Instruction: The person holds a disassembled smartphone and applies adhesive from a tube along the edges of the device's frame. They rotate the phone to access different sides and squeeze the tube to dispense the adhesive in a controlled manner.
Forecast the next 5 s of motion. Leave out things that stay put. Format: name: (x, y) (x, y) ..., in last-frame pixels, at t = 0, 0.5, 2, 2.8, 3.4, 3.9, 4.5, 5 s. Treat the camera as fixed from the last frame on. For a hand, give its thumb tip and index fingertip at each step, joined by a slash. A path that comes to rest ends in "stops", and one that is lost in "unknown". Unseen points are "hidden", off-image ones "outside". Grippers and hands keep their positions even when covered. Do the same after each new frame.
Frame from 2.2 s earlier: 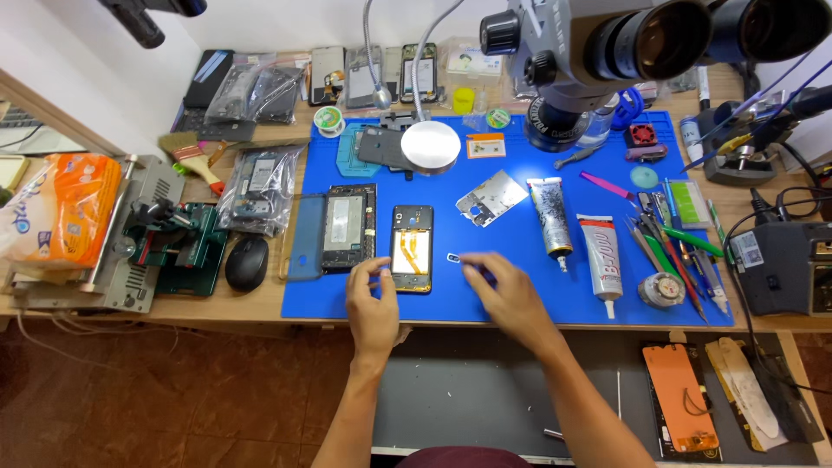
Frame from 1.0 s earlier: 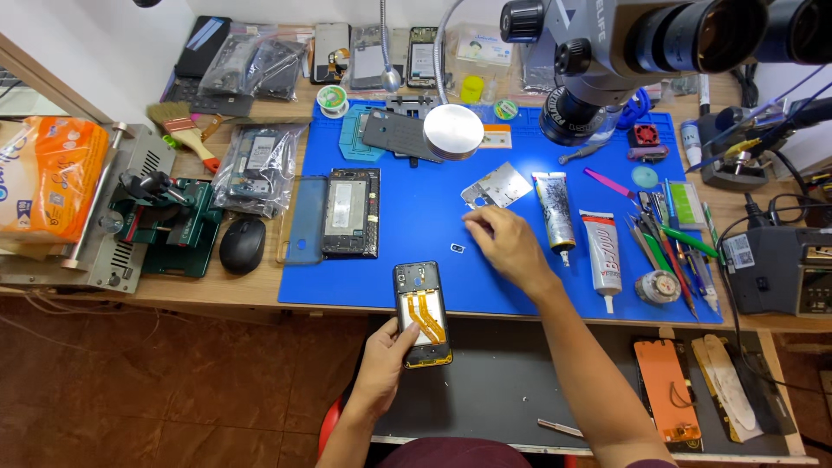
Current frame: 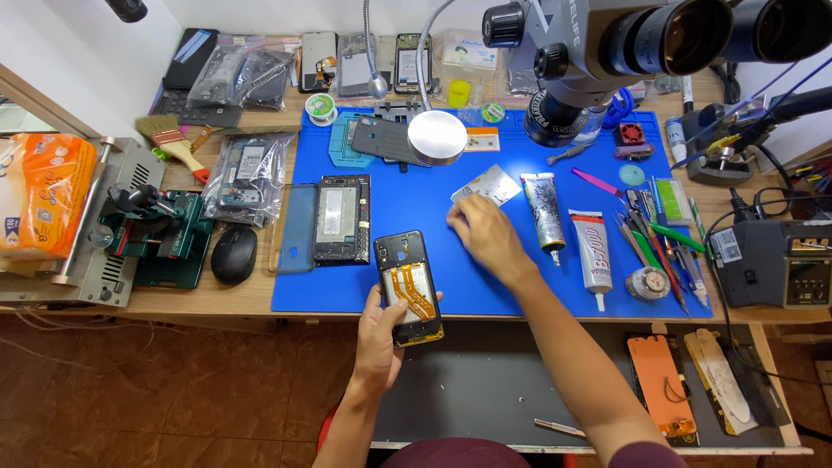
disassembled black smartphone: (408, 287) (404, 270) (449, 237) (458, 235) (466, 230) stops
small SIM tray: (446, 218) (447, 186) stops
left hand: (405, 296)/(406, 276) (376, 273)/(410, 254) (456, 250)/(459, 220) (476, 263)/(455, 218) (484, 260)/(461, 205) (477, 270)/(458, 210) (481, 291)/(461, 226) (479, 298)/(462, 223)
right hand: (449, 220)/(454, 220) (460, 206)/(464, 226) (486, 241)/(475, 254) (487, 223)/(484, 189) (480, 223)/(484, 184) (470, 237)/(489, 173) (465, 251)/(483, 168) (483, 261)/(507, 160)

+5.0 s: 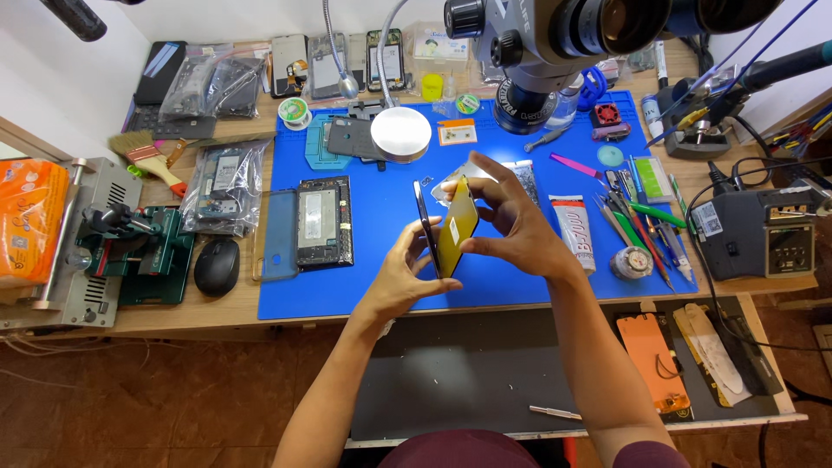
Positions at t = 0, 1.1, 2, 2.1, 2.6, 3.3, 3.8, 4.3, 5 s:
disassembled black smartphone: (442, 230) (437, 231) (443, 248) (444, 250) (449, 253) (446, 254) (437, 256) (434, 256) (428, 249)
left hand: (461, 292)/(440, 219) (464, 302)/(449, 241) (461, 294)/(439, 236) (460, 298)/(440, 239) (456, 296)/(437, 237) (456, 315)/(446, 252) (453, 324)/(452, 262) (451, 326)/(450, 265) (449, 318)/(444, 256)
right hand: (459, 255)/(475, 152) (437, 252)/(446, 167) (470, 210)/(462, 180) (465, 214)/(456, 191) (469, 215)/(461, 206) (467, 215)/(463, 204) (459, 216)/(455, 211) (460, 215)/(454, 211) (483, 205)/(481, 162)

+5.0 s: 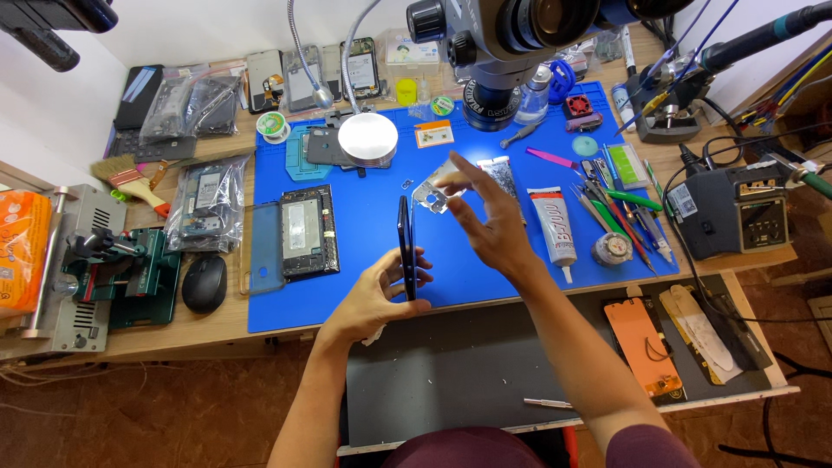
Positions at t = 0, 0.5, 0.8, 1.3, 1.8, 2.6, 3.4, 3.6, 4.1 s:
disassembled black smartphone: (407, 248) (422, 244) (419, 237) (413, 238) (412, 236) (405, 236) (388, 239) (386, 244) (380, 238)
yellow T-7000 adhesive tube: hidden hidden hidden hidden hidden hidden (501, 189) (490, 199) (435, 234)
left hand: (432, 314)/(424, 255) (446, 309)/(430, 245) (449, 304)/(419, 226) (413, 235)/(392, 187) (413, 224)/(393, 189) (402, 216)/(381, 191) (361, 221)/(348, 212) (355, 226)/(344, 218) (320, 225)/(335, 211)
right hand: (453, 201)/(449, 159) (419, 280)/(407, 222) (412, 268)/(405, 214) (412, 254)/(398, 207) (414, 251)/(403, 208) (416, 233)/(409, 193) (514, 230)/(523, 238) (505, 236)/(516, 236) (479, 263)/(476, 270)

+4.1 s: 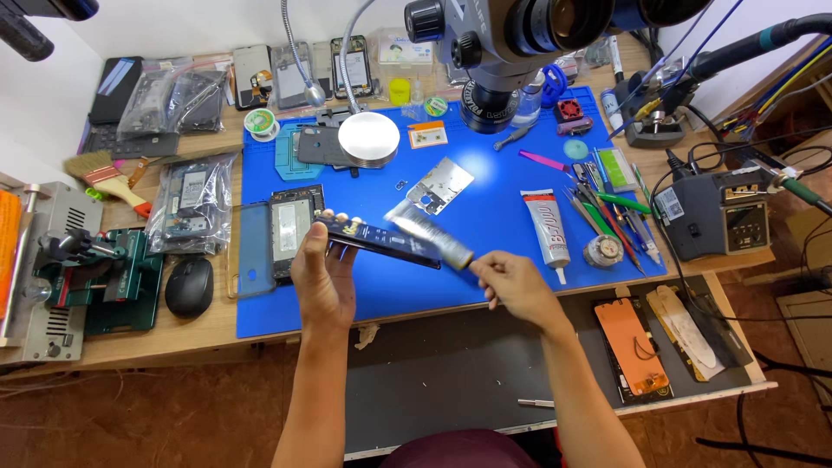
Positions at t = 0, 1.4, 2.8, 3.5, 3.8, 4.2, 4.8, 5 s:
disassembled black smartphone: (378, 241) (386, 228) (383, 228) (328, 230) (381, 232) (400, 231) stops
yellow T-7000 adhesive tube: (432, 237) (406, 264) (406, 259) (434, 260) (544, 219) (488, 234) (426, 258) (420, 258)
small adhesive tube cap: hidden (451, 264) (507, 240) stops
left hand: (317, 227)/(331, 213) (329, 220)/(346, 213) (323, 221)/(344, 214) (260, 235)/(275, 230) (332, 228)/(340, 231) (355, 229)/(361, 233) stops
right hand: (476, 266)/(472, 273) (447, 273)/(451, 263) (432, 268)/(444, 246) (442, 282)/(448, 255) (576, 222)/(559, 206) (533, 233)/(507, 212) (450, 272)/(434, 243) (442, 275)/(428, 245)

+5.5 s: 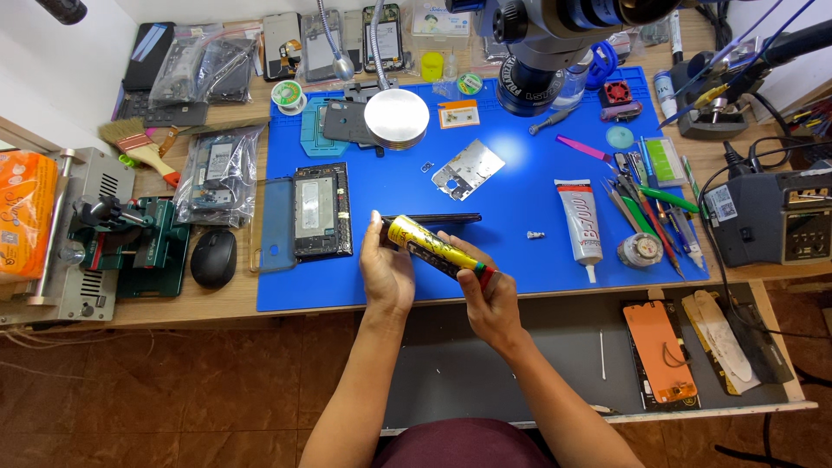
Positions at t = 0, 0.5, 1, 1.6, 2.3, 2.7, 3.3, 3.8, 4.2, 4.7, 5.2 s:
yellow T-7000 adhesive tube: (438, 251) (434, 251) (434, 250) (437, 250) (441, 248) (445, 248) (449, 247) (452, 245) (453, 244) (457, 243) (462, 242)
right hand: (458, 271)/(446, 236) (455, 272)/(445, 237) (459, 270)/(446, 236) (462, 269)/(449, 237) (465, 268)/(453, 238) (468, 266)/(456, 236) (471, 265)/(459, 235) (472, 263)/(460, 233) (476, 262)/(464, 231) (481, 260)/(470, 229) (486, 258)/(474, 229)

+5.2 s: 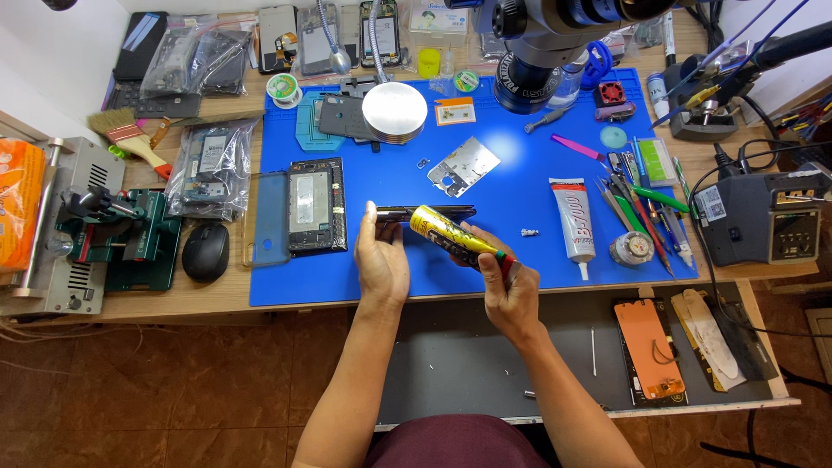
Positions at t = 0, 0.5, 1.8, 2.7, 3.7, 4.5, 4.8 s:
yellow T-7000 adhesive tube: (459, 238) (462, 237) (473, 236) (483, 236) (492, 236) (502, 237) (506, 237)
right hand: (482, 253)/(471, 225) (484, 251)/(472, 223) (495, 249)/(482, 223) (507, 250)/(494, 223) (517, 250)/(502, 223) (528, 252)/(513, 227) (530, 251)/(516, 227)

